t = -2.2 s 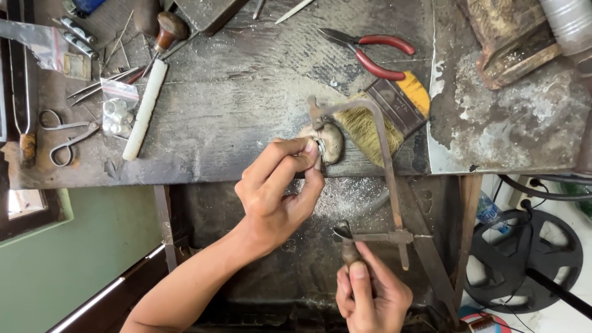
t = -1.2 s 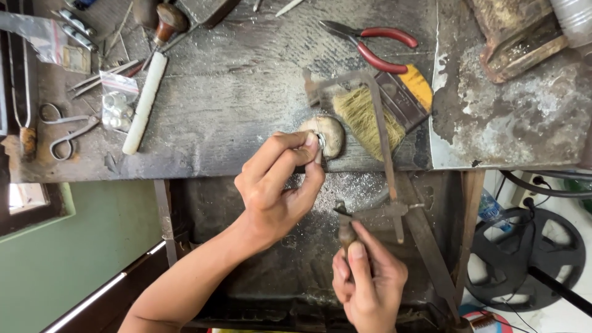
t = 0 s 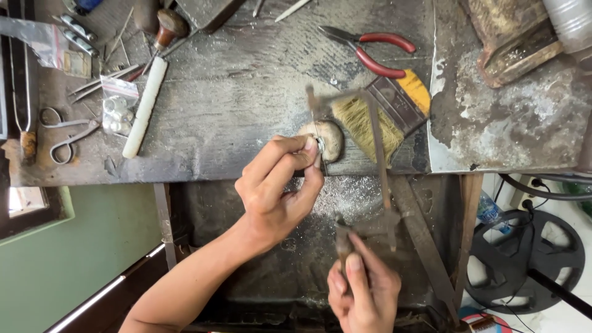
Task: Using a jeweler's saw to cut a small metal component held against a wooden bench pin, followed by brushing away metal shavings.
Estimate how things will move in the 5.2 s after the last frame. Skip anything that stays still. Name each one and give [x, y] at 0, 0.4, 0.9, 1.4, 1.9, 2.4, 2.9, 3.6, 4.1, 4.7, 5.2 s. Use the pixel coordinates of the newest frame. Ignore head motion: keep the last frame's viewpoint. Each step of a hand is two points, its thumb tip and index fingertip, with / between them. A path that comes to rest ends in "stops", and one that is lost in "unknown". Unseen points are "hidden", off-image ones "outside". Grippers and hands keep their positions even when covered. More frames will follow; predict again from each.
jeweler's saw with wooden handle: [383, 170] [383, 178] [381, 178] [380, 166] [380, 163] [381, 175] [374, 179] [375, 163] [375, 166] [372, 173] [419, 165]
right hand: [351, 260]/[348, 229] [352, 267]/[348, 235] [352, 267]/[348, 236] [350, 256]/[342, 224] [351, 252]/[346, 225] [353, 261]/[346, 231] [351, 266]/[344, 238] [351, 256]/[346, 226] [350, 257]/[346, 228] [348, 263]/[340, 235] [382, 255]/[391, 207]

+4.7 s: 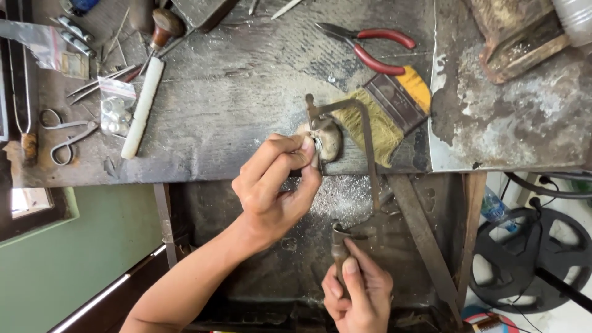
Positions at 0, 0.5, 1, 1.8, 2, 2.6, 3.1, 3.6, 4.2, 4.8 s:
jeweler's saw with wooden handle: [373, 172] [421, 164] [454, 132] [442, 58] [434, 60] [448, 71] [321, 164] [309, 159] [307, 156] [309, 164]
small silver ring: [316, 143] [318, 143] [314, 161] [304, 177] [303, 179] [300, 173] [288, 144] stops
left hand: [313, 147]/[307, 159] [311, 146]/[304, 159] [310, 168]/[303, 169] [293, 187]/[293, 173] [294, 189]/[289, 174] [297, 181]/[300, 162] [284, 148]/[277, 157] [278, 153]/[272, 161] stops
right hand: [349, 264]/[341, 235] [382, 256]/[392, 207] [366, 240]/[406, 187] [316, 185]/[381, 122] [314, 186]/[373, 124] [339, 186]/[400, 127] [320, 237]/[332, 212] [311, 230]/[321, 210] [301, 229]/[308, 210] [300, 236]/[309, 214]

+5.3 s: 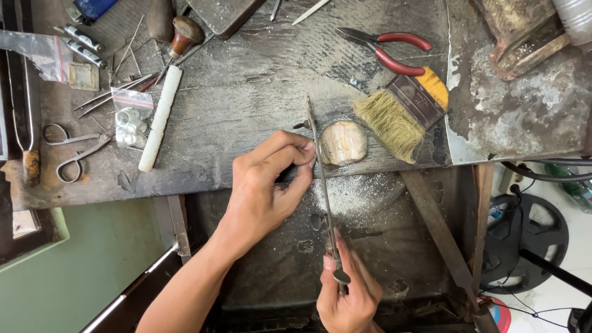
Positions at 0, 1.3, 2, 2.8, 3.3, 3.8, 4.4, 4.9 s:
jeweler's saw with wooden handle: [327, 201] [338, 185] [346, 176] [372, 186] [380, 185] [378, 178] [405, 149] [393, 141]
small silver ring: [315, 151] [317, 149] [317, 149] [316, 151] [317, 151] [319, 150] [347, 146] [348, 145]
left hand: [307, 158]/[304, 170] [308, 159]/[304, 170] [306, 159]/[304, 169] [305, 161]/[305, 169] [306, 160]/[306, 169] [308, 159]/[308, 168] [341, 155]/[339, 160] [342, 153]/[339, 165]
right hand: [328, 259]/[337, 240] [331, 259]/[327, 248] [336, 246]/[334, 226] [338, 262]/[339, 238] [340, 265]/[341, 235] [341, 262]/[342, 229] [371, 238]/[368, 208] [376, 233]/[367, 209]

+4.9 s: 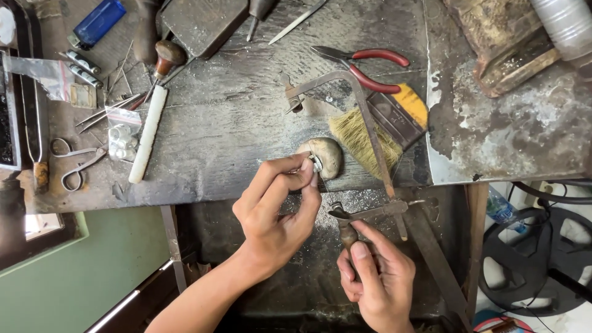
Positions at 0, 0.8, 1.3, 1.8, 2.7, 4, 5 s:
jeweler's saw with wooden handle: [378, 155] [383, 172] [385, 171] [386, 173] [384, 186] stops
right hand: [356, 249]/[350, 224] [362, 263]/[357, 235] [362, 265]/[359, 234] [363, 268]/[361, 238] [364, 274]/[358, 246] [362, 275]/[357, 245] [359, 276]/[353, 249]

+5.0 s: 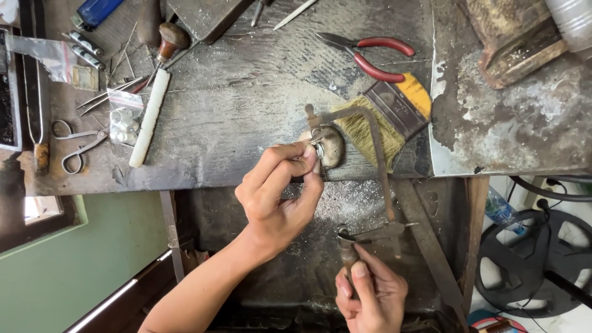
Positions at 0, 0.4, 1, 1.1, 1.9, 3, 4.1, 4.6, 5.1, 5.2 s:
jeweler's saw with wooden handle: [385, 182] [384, 183] [387, 190] [383, 191] [389, 181] [388, 175] [382, 172] [381, 170] [378, 171] [375, 181]

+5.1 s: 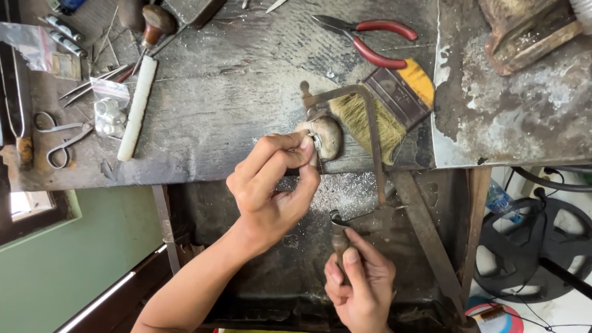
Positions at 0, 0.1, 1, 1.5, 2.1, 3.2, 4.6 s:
jeweler's saw with wooden handle: [377, 162] [374, 172] [425, 169] [440, 162] [391, 171] [469, 119] [354, 0]
small silver ring: [315, 142] [316, 140] [316, 139] [315, 138] [311, 138] [275, 183] [264, 184]
left hand: [310, 148]/[306, 161] [310, 146]/[305, 159] [312, 147]/[303, 162] [309, 145]/[303, 154] [305, 148]/[306, 125] [278, 200]/[266, 165] [268, 203]/[246, 146]
right hand: [348, 256]/[347, 228] [346, 262]/[342, 234] [370, 266]/[365, 237] [379, 256]/[394, 213] [369, 260]/[365, 240] [361, 233]/[377, 186] [387, 95]/[444, 51]

